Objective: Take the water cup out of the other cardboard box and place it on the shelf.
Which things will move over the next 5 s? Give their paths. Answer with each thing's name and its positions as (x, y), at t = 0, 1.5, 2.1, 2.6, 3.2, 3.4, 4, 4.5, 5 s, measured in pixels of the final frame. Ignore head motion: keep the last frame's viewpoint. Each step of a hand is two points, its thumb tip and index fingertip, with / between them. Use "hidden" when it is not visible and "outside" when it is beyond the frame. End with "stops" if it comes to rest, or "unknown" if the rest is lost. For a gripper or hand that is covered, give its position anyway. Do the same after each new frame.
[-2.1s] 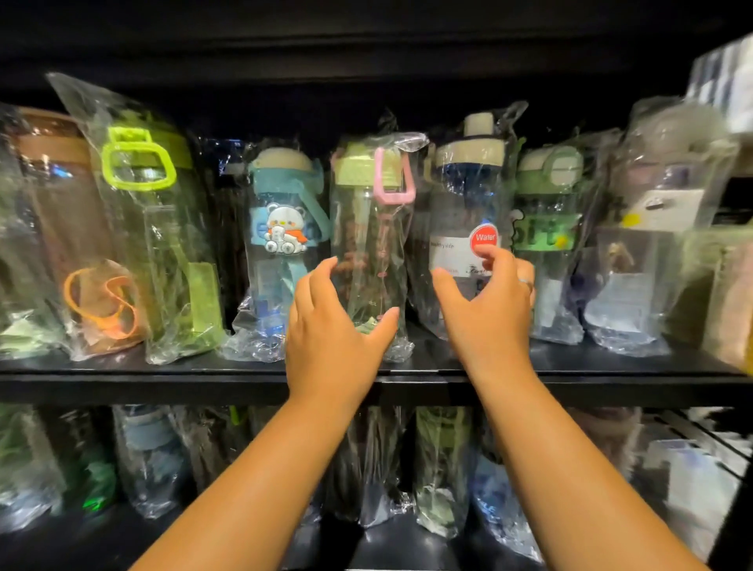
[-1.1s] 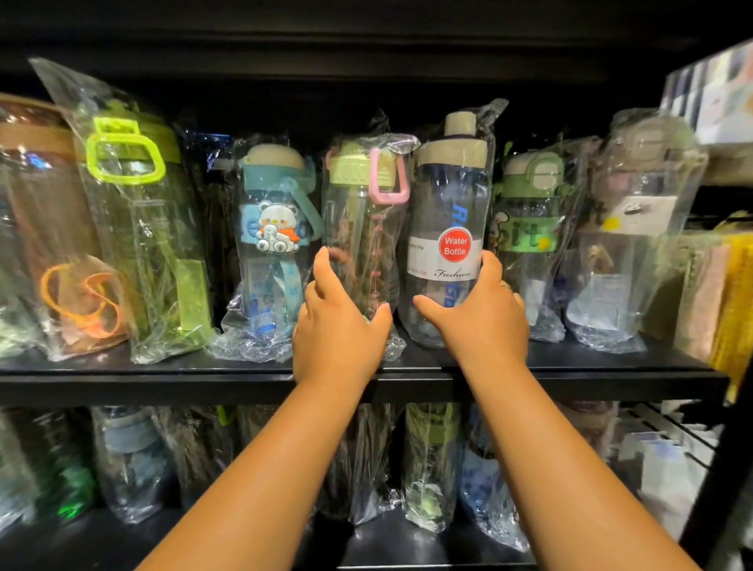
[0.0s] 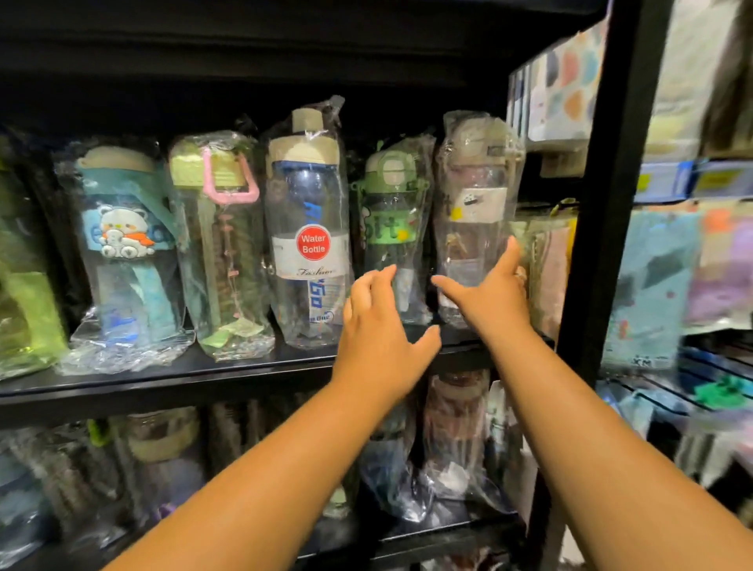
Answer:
green kids' bottle with lettered band: (392, 230) (407, 231) (409, 306) stops
beige-lidded bottle with white band: (476, 214) (482, 216) (496, 294) stops
pink bottle with pink band: (455, 426) (455, 426) (455, 426) (456, 412) (469, 418) (469, 417) (469, 414) (463, 424) (463, 424)
blue bottle with domed lid: (388, 459) (388, 459) (388, 459) (388, 459) (390, 420) (396, 415) (392, 423) (399, 435) (399, 435)
left hand: (436, 325)/(390, 265) (441, 284)/(368, 249) (409, 504)/(374, 458) (405, 512)/(368, 473) (422, 471)/(369, 474) (418, 461)/(374, 475) (413, 478)/(367, 473) (411, 513)/(363, 476) (275, 525)/(231, 487)
right hand: (433, 279)/(515, 238) (456, 282)/(519, 248) (440, 478)/(488, 446) (428, 457)/(475, 435) (439, 467)/(494, 442) (440, 466)/(493, 443) (440, 465)/(495, 441) (444, 477)/(501, 447) (301, 508)/(357, 472)

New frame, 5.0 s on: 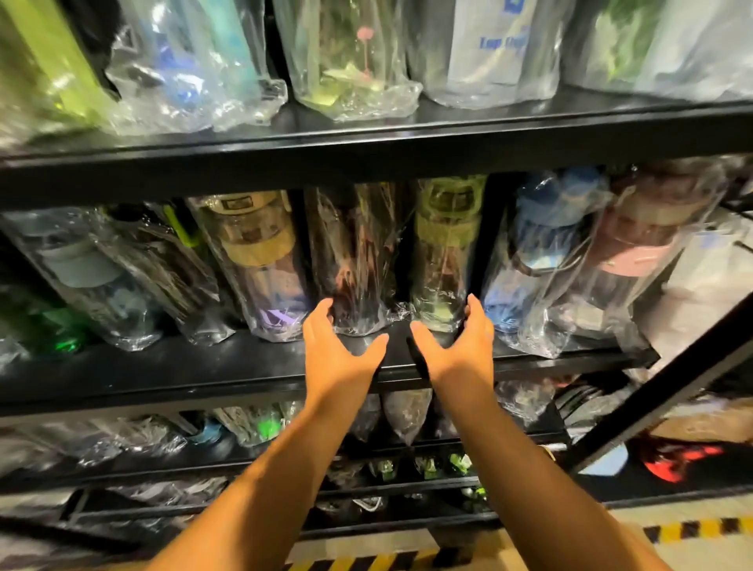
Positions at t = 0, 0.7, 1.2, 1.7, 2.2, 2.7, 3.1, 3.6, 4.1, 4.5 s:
green bottle with green band: (446, 250) (448, 253) (455, 258) (451, 255) (452, 279) stops
dark bottle with lime strap: (171, 273) (171, 273) (171, 273) (171, 273) (171, 273) (197, 261) (201, 259) (178, 270) (169, 271) (170, 271)
left hand: (385, 335)/(332, 299) (383, 334)/(324, 299) (388, 300)/(337, 310) (382, 308)/(330, 308) (318, 353)/(290, 331) (237, 310)/(179, 312) (228, 310)/(205, 327) (213, 331)/(175, 327) (207, 328)/(168, 323) (208, 330)/(170, 323)
right hand: (413, 323)/(469, 294) (414, 309)/(462, 296) (419, 321)/(464, 301) (415, 336)/(458, 308) (415, 378)/(453, 335) (271, 368)/(294, 328) (263, 359)/(298, 323) (232, 306)/(306, 302) (255, 314)/(297, 311) (233, 335)/(292, 313)

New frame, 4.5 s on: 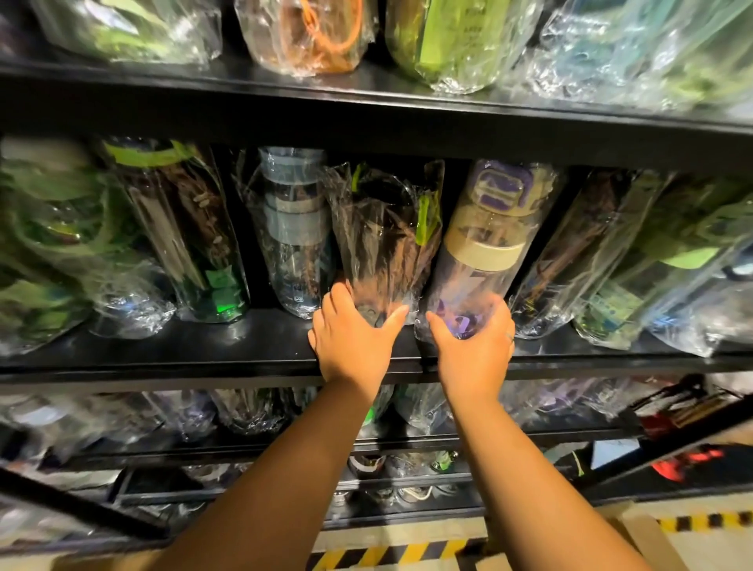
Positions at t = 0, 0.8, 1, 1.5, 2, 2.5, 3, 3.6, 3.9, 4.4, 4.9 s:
purple-based bottle with tan band: (485, 247) (471, 260) stops
dark bottle with lime strap: (386, 241) (393, 260) stops
gray-blue bottle with band: (296, 230) (296, 230) (296, 230) (296, 230) (296, 230) (296, 230) (300, 230) (299, 226) (288, 229) (294, 244) (289, 246)
dark bottle with lime ring and green base: (185, 230) (185, 230) (203, 217) (189, 226) (184, 229) (183, 242) (177, 238) (179, 237) (175, 236) (185, 241) (176, 239)
left hand: (404, 305)/(348, 296) (250, 293)/(164, 281) (248, 285)/(174, 283) (232, 294)/(165, 283) (233, 303)/(173, 287) (245, 313)/(168, 290) (225, 318)/(162, 290) (223, 317)/(160, 289) (222, 316)/(157, 286) (229, 317)/(166, 285) (145, 343)/(106, 300)
right hand: (431, 312)/(486, 296) (306, 332)/(325, 301) (296, 335)/(307, 308) (299, 338)/(310, 310) (285, 349)/(298, 321) (278, 336)/(318, 295) (264, 292)/(332, 287) (279, 294)/(324, 297) (273, 294)/(326, 291) (273, 313)/(330, 298) (217, 362)/(267, 331)

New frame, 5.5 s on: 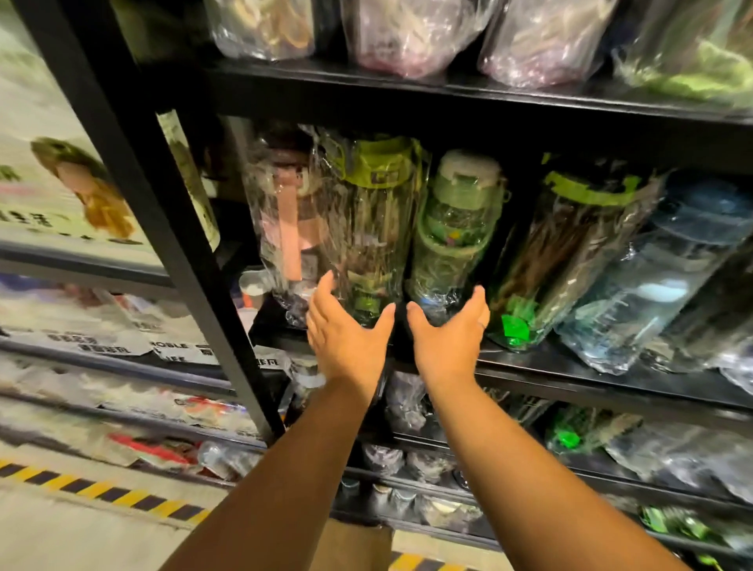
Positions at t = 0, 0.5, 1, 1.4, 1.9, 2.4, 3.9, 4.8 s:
light green bottle with white cap: (455, 233) (455, 228) (460, 231) (464, 239) (473, 237) hidden hidden hidden
left hand: (390, 304)/(327, 276) (386, 294)/(333, 276) (394, 298)/(330, 277) (396, 302)/(337, 278) (353, 415)/(313, 378) (334, 408)/(299, 393) (432, 411)/(393, 388) (423, 414)/(382, 393)
right hand: (410, 302)/(477, 286) (413, 283)/(461, 291) (415, 289)/(464, 291) (415, 299)/(474, 286) (400, 429)/(437, 397) (341, 416)/(381, 396) (445, 418)/(489, 414) (445, 419)/(480, 411)

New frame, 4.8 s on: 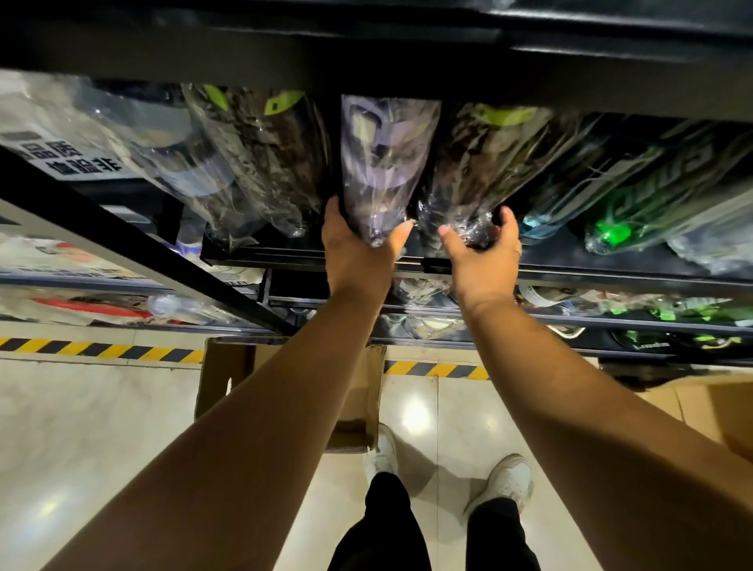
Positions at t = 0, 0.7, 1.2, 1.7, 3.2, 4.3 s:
lettered bottle with green base: (665, 188) (665, 188) (677, 175) (633, 190) stops
left hand: (409, 220)/(344, 198) (583, 259)/(510, 209) (577, 246)/(524, 205) (583, 316)/(553, 273) (729, 230)/(668, 206) outside
right hand: (444, 225)/(498, 208) (605, 243)/(675, 234) (601, 226)/(655, 213) (641, 310)/(681, 287) outside outside

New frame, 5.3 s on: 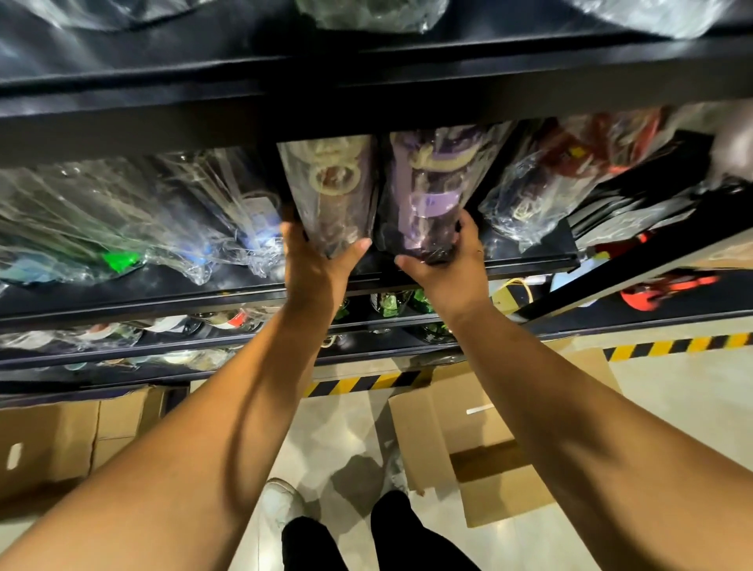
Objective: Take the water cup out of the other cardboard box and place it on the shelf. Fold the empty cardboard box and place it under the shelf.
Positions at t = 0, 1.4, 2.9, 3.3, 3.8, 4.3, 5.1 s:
empty brown cardboard box: (488, 436) (488, 436) (488, 436) (488, 436) (502, 403) (505, 433) (419, 447)
left hand: (363, 248)/(313, 220) (443, 304)/(393, 241) (723, 496)/(704, 427) (621, 458)/(611, 411) (613, 479)/(596, 433) (649, 458)/(631, 448) (414, 510)/(403, 489)
right hand: (398, 261)/(449, 214) (481, 239)/(521, 226) outside (637, 433)/(665, 413) (631, 441)/(637, 447) (624, 504)/(631, 509) (491, 499)/(502, 466)

